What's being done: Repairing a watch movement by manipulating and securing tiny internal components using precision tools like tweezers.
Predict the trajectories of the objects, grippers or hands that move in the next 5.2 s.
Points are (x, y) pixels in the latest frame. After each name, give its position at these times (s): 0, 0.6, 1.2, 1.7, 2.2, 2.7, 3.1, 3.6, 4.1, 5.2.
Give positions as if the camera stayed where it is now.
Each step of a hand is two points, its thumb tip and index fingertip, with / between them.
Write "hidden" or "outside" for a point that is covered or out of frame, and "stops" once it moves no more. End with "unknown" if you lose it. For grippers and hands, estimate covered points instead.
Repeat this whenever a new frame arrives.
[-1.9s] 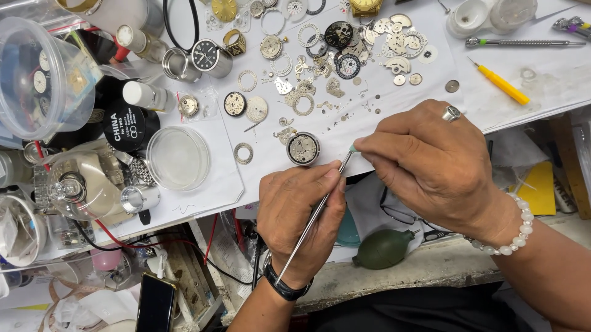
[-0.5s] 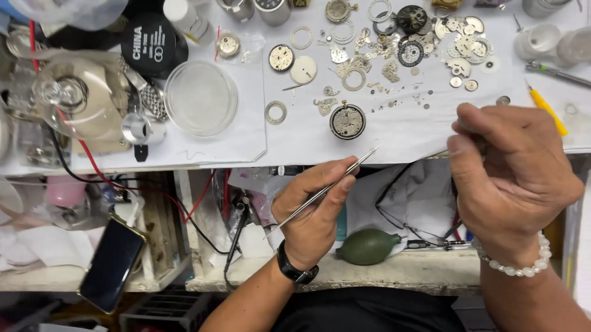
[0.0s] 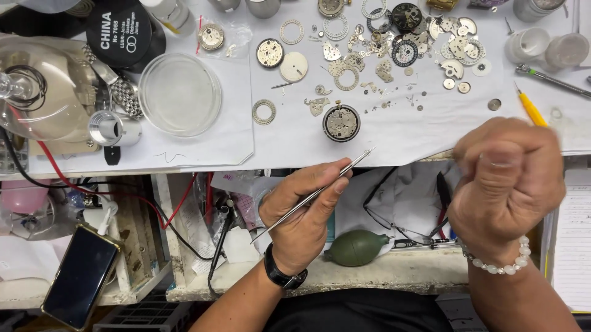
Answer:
steel tweezers: (310, 197) (309, 199) (308, 199) (308, 200) (307, 200) (306, 202) (306, 202) (323, 207) (346, 205) (463, 196)
teal cleaning putty: hidden (386, 153) (376, 152) (372, 153) (371, 154) (388, 145) (403, 138) (422, 129) (422, 128) (414, 122)
tiny watch wheel: (369, 152) (368, 153) (368, 153) (368, 153) (368, 154) (370, 150) (373, 146) (376, 142) hidden (373, 124)
left hand: (344, 184)/(337, 173) (345, 183)/(340, 173) (345, 183)/(340, 173) (345, 182)/(338, 172) (344, 183)/(337, 173) (345, 184)/(340, 173) (345, 183)/(340, 172) (360, 176)/(353, 168) (378, 175)/(372, 159) (400, 165)/(362, 68)
right hand: (506, 145)/(482, 155) (393, 150)/(396, 148) (388, 141)/(384, 146) (383, 148)/(381, 149) (384, 149)/(380, 150) (385, 151)/(371, 150) (380, 150)/(373, 145) (425, 125)/(432, 122) (417, 134)/(437, 117) (438, 186)/(449, 176)

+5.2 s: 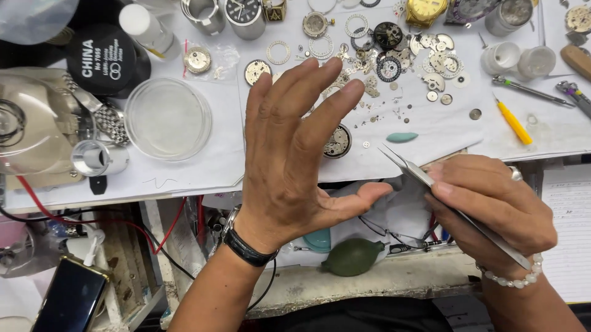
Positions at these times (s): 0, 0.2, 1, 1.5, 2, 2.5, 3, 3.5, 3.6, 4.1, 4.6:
steel tweezers: (454, 207) (451, 209) (516, 176) (514, 173) (511, 174) (516, 173) (515, 174) (517, 176) stops
tiny watch wheel: (366, 145) (366, 145) (421, 134) (414, 134) stops
left hand: (394, 182)/(353, 93) (389, 181)/(354, 95) (430, 219)/(407, 185) (429, 203)/(402, 172) (425, 198)/(399, 171) stops
right hand: (429, 197)/(440, 188) (430, 198)/(432, 192) (482, 166)/(491, 156) (475, 161)/(481, 152) (472, 161)/(480, 152) (475, 162)/(481, 153) (471, 162)/(477, 153) (475, 164)/(483, 155) (478, 165)/(483, 156) (472, 161)/(478, 154) (479, 165)/(484, 157)

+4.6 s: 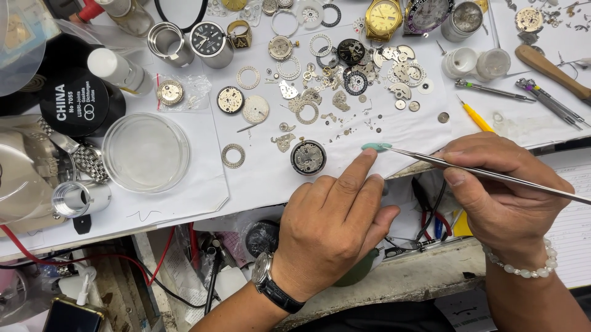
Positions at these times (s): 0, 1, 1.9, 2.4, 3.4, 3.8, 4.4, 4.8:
steel tweezers: (488, 173) (489, 174) (489, 175) (493, 176) (492, 177) (502, 173) (503, 199) (487, 207)
teal cleaning putty: (376, 147) (376, 147) (375, 147) (377, 147) (376, 148) (379, 146) (421, 131) (406, 144)
tiny watch wheel: (380, 147) (381, 147) (380, 143) (385, 146) (383, 144) (395, 135) (446, 113) (439, 121)
left hand: (399, 202)/(374, 182) (397, 203)/(374, 183) (399, 202)/(376, 182) (401, 205)/(375, 182) (400, 204)/(376, 182) (405, 207)/(379, 183) (452, 190)/(436, 162) (410, 177)/(422, 173)
right hand: (450, 165)/(453, 157) (450, 165)/(453, 157) (441, 161)/(446, 156) (449, 163)/(454, 158) (447, 162)/(452, 156) (462, 162)/(467, 153) (475, 176)/(488, 174) (465, 196)/(471, 187)

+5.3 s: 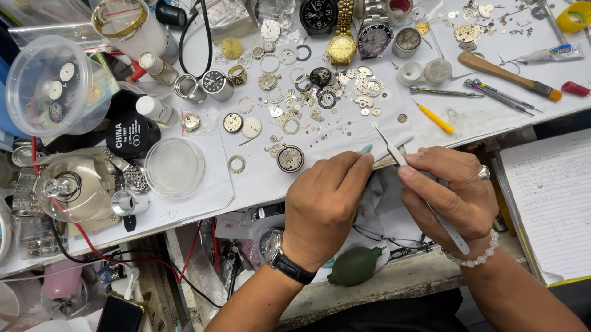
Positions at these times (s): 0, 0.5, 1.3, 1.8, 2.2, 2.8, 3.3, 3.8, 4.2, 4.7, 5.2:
steel tweezers: (422, 190) (452, 187) (341, 254) (294, 224) (293, 220) (292, 219) stops
teal cleaning putty: (365, 150) (369, 146) (376, 140) stops
yellow-handled oiler: (435, 118) (435, 118) (436, 119) (465, 75) (446, 74) (440, 73) (460, 81) (370, 171) (366, 169) stops
tiny watch wheel: (375, 124) (405, 113) (322, 171) (324, 154) (323, 155) (322, 155) (316, 155) stops
left hand: (357, 160)/(367, 158) (388, 151)/(387, 150) (339, 210)/(337, 211) (312, 190)/(308, 193) (306, 191)/(309, 189) (304, 188)/(307, 188) stops
right hand: (409, 176)/(406, 173) (435, 167)/(441, 168) (436, 120)/(446, 115) (451, 71)/(453, 62) (437, 68)/(437, 68) (430, 67)/(431, 67) (450, 74)/(450, 68) (357, 172)/(361, 165) (354, 168)/(357, 163) stops

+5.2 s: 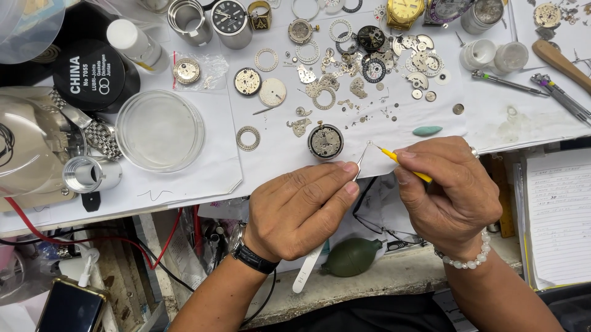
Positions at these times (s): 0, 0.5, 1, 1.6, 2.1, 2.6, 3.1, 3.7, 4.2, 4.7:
steel tweezers: (331, 219) (332, 220) (333, 220) (333, 221) (341, 233) (384, 275) (464, 247) (416, 192) stops
yellow-handled oiler: (405, 164) (406, 164) (404, 164) (429, 161) (506, 116) stops
tiny watch wheel: (370, 141) (370, 142) (371, 142) (370, 141) (372, 162) (375, 188) (352, 160) (334, 138) (330, 137) hidden
left hand: (351, 189)/(350, 188) (352, 188)/(351, 188) (351, 189)/(352, 187) (351, 188)/(352, 188) (363, 201)/(366, 204) (390, 256)/(385, 244) (394, 208)/(383, 159) (344, 146)/(291, 111) stops
right hand: (399, 162)/(405, 157) (401, 162)/(404, 158) (399, 161)/(403, 157) (424, 161)/(432, 156) (516, 123)/(527, 130) (384, 286)/(375, 289) (427, 225)/(439, 225) (390, 178)/(407, 177) stops

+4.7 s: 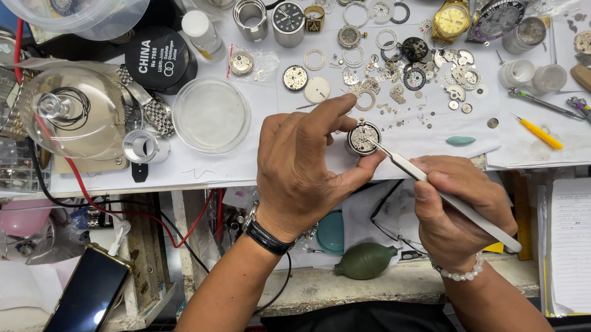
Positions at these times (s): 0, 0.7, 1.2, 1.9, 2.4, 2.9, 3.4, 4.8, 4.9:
steel tweezers: (445, 196) (451, 196) (499, 196) (490, 184) (488, 175) (506, 182) (477, 207) (478, 201) (479, 201)
left hand: (379, 141)/(346, 105) (379, 141)/(349, 107) (387, 143)/(351, 105) (378, 141)/(351, 104) (378, 146)/(349, 104) (383, 144)/(350, 102) (391, 147)/(347, 100) stops
right hand: (420, 179)/(438, 177) (424, 181)/(439, 175) (485, 188)/(475, 166) (461, 163)/(479, 161) (458, 163)/(470, 156) (475, 158)/(488, 158) (457, 195)/(475, 197) (463, 188)/(466, 188) (465, 187)/(468, 187)

